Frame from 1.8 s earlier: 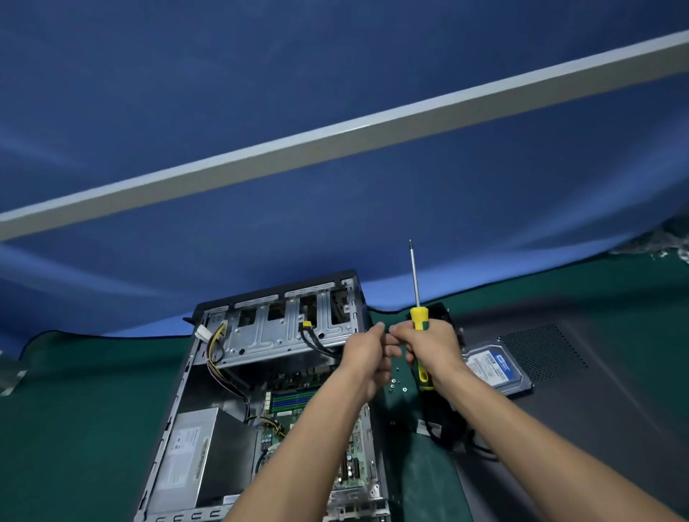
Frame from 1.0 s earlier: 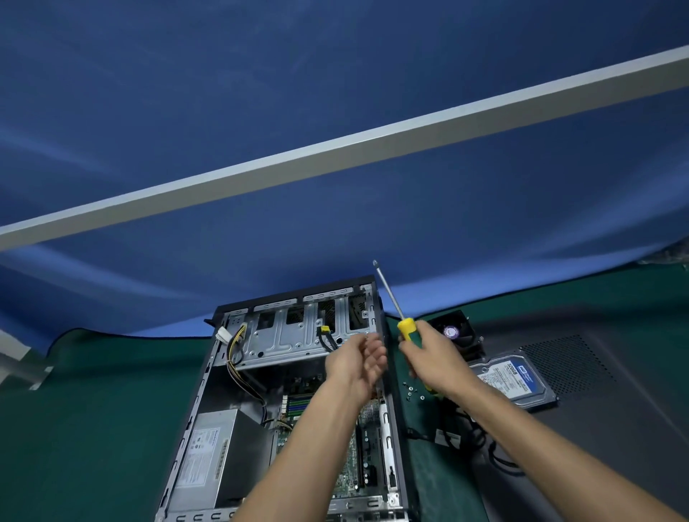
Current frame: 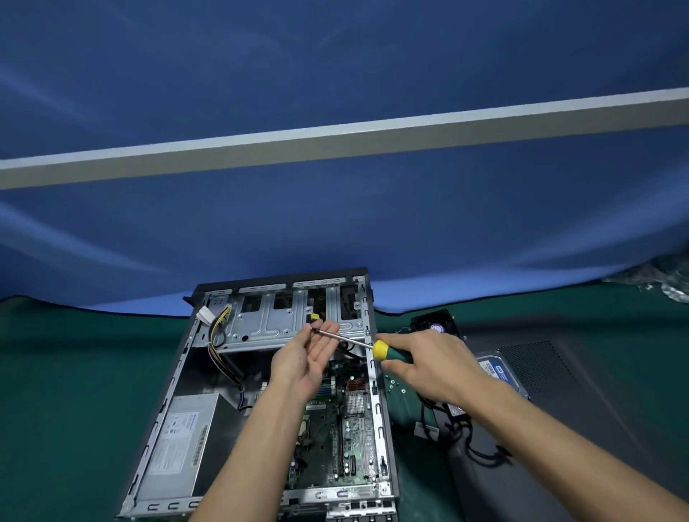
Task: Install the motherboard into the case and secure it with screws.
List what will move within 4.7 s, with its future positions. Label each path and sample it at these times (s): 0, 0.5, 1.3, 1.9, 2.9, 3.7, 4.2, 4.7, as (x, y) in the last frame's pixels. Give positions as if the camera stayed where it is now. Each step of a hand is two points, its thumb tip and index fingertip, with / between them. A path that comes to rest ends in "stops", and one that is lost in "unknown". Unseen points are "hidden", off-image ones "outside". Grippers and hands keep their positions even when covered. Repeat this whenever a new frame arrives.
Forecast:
yellow and green screwdriver: (381, 350) (309, 363) (332, 377) (343, 448) (339, 449) (327, 455) stops
small silver screw: (313, 330) (267, 378) (296, 437) (319, 485) (315, 483) hidden hidden hidden
left hand: (312, 327)/(328, 326) (290, 378)/(298, 379) (310, 394)/(327, 409) (320, 415)/(318, 439) (324, 417)/(322, 442) (324, 418)/(324, 431) (323, 414)/(323, 432) (328, 413)/(326, 434)
right hand: (377, 352)/(369, 321) (323, 356)/(331, 341) (339, 357)/(347, 358) (340, 421)/(353, 421) (334, 423)/(344, 421) (316, 437)/(328, 413) (313, 434)/(320, 407) (315, 433)/(325, 411)

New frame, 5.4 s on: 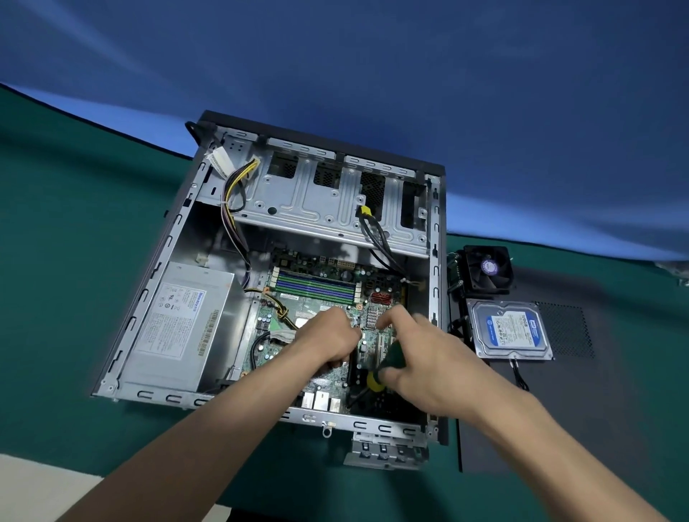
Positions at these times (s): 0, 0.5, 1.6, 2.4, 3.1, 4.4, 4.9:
yellow and green screwdriver: (376, 381) (378, 383) (375, 388) (378, 393) (379, 392) (382, 382) (416, 367)
left hand: (356, 329)/(349, 345) (359, 325)/(353, 343) (361, 323)/(353, 344) (359, 326)/(353, 342) (358, 325)/(352, 343) (359, 324)/(352, 343) (368, 306)/(362, 326)
right hand: (364, 357)/(379, 325) (369, 350)/(387, 333) (364, 366)/(376, 332) (376, 356)/(386, 335) (375, 360)/(389, 343) (388, 356)/(397, 359) (444, 376)/(442, 356)

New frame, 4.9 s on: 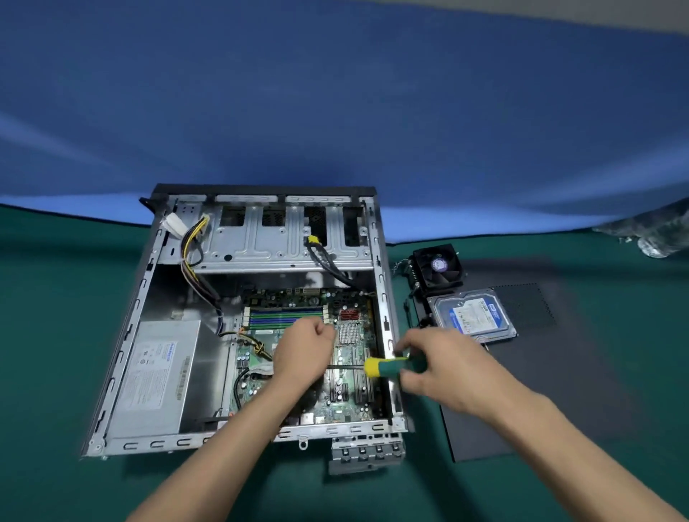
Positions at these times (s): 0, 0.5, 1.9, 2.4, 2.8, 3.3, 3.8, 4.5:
yellow and green screwdriver: (372, 367) (422, 338) (399, 305) (395, 303) (395, 303) (445, 290) (446, 291) (413, 304)
small silver screw: hidden hidden hidden hidden hidden (422, 305) (390, 288) (330, 257)
left hand: (330, 324)/(325, 342) (377, 313)/(381, 336) (396, 328)/(400, 336) (396, 329)/(402, 335) (398, 330)/(405, 335) (414, 308)/(402, 320) (417, 293)/(425, 323) (323, 249)/(352, 247)
right hand: (396, 369)/(395, 352) (413, 349)/(427, 351) (387, 315)/(396, 322) (382, 310)/(394, 321) (390, 314)/(395, 320) (423, 304)/(429, 308) (419, 314)/(426, 317) (405, 313)/(394, 273)

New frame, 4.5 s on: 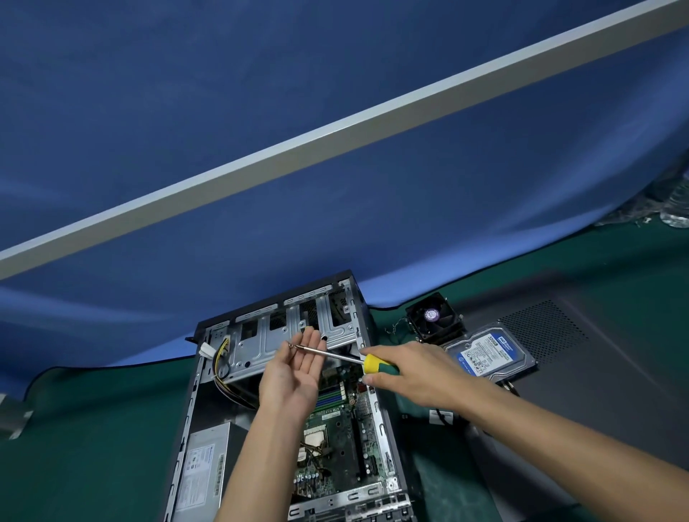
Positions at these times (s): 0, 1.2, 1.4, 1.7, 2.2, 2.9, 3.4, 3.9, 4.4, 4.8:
yellow and green screwdriver: (371, 364) (319, 382) (319, 382) (341, 404) (352, 443) (351, 453) (354, 452) (349, 454) (340, 456) (342, 457)
small silver screw: (291, 346) (283, 405) (294, 415) (311, 431) (338, 467) hidden hidden hidden hidden hidden
left hand: (290, 340)/(307, 332) (304, 402)/(321, 396) (309, 405)/(337, 405) (307, 413)/(316, 430) (323, 434)/(330, 444) (324, 424)/(328, 430) (324, 423)/(329, 431) stops
right hand: (359, 375)/(353, 342) (326, 370)/(333, 365) (327, 371)/(333, 365) (347, 389)/(353, 383) (352, 431)/(358, 419) (348, 442)/(351, 430) (352, 438)/(354, 430) (341, 442)/(349, 422) (328, 433)/(341, 420) (333, 439)/(335, 418)

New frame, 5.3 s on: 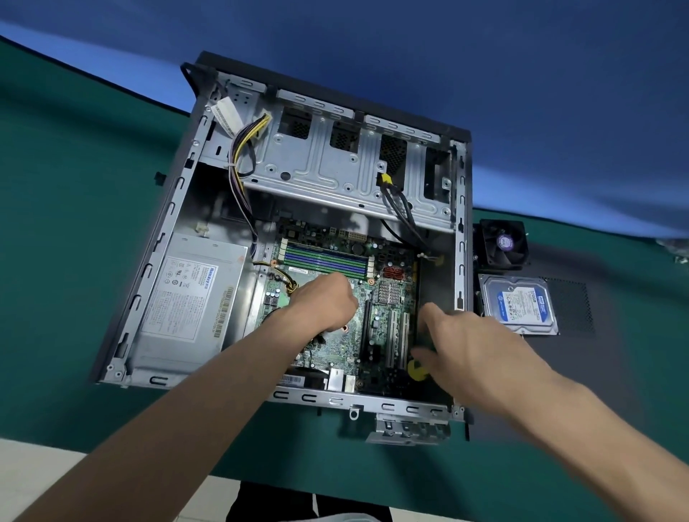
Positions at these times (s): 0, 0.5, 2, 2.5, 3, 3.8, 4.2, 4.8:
right hand: (407, 340)/(420, 322) (401, 333)/(425, 322) (399, 343)/(414, 329) (403, 348)/(407, 310) (411, 352)/(421, 320) (410, 345)/(416, 321) (399, 349)/(422, 327) (415, 352)/(425, 327)

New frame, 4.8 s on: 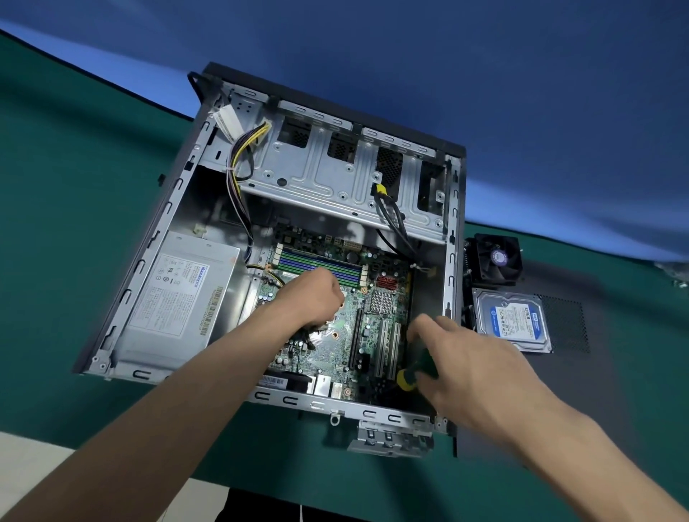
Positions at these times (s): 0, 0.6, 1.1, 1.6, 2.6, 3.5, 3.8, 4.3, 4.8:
yellow and green screwdriver: (406, 379) (403, 384) (401, 381) (428, 363) (469, 296) (447, 275) (440, 278) (440, 277) (509, 289)
left hand: (335, 297)/(341, 309) (336, 296)/(338, 311) (332, 294)/(334, 309) (334, 291)/(337, 308) (457, 289)/(470, 313) (455, 293)/(468, 312) (453, 294)/(466, 312) (454, 291)/(463, 313) (478, 294)/(475, 284)
right hand: (399, 359)/(411, 335) (389, 363)/(412, 347) (387, 350)/(412, 353) (468, 355)/(469, 356) (451, 296)/(455, 310) (439, 282)/(438, 290) (437, 286)/(433, 291) (435, 288)/(436, 296) (470, 291)/(488, 300)

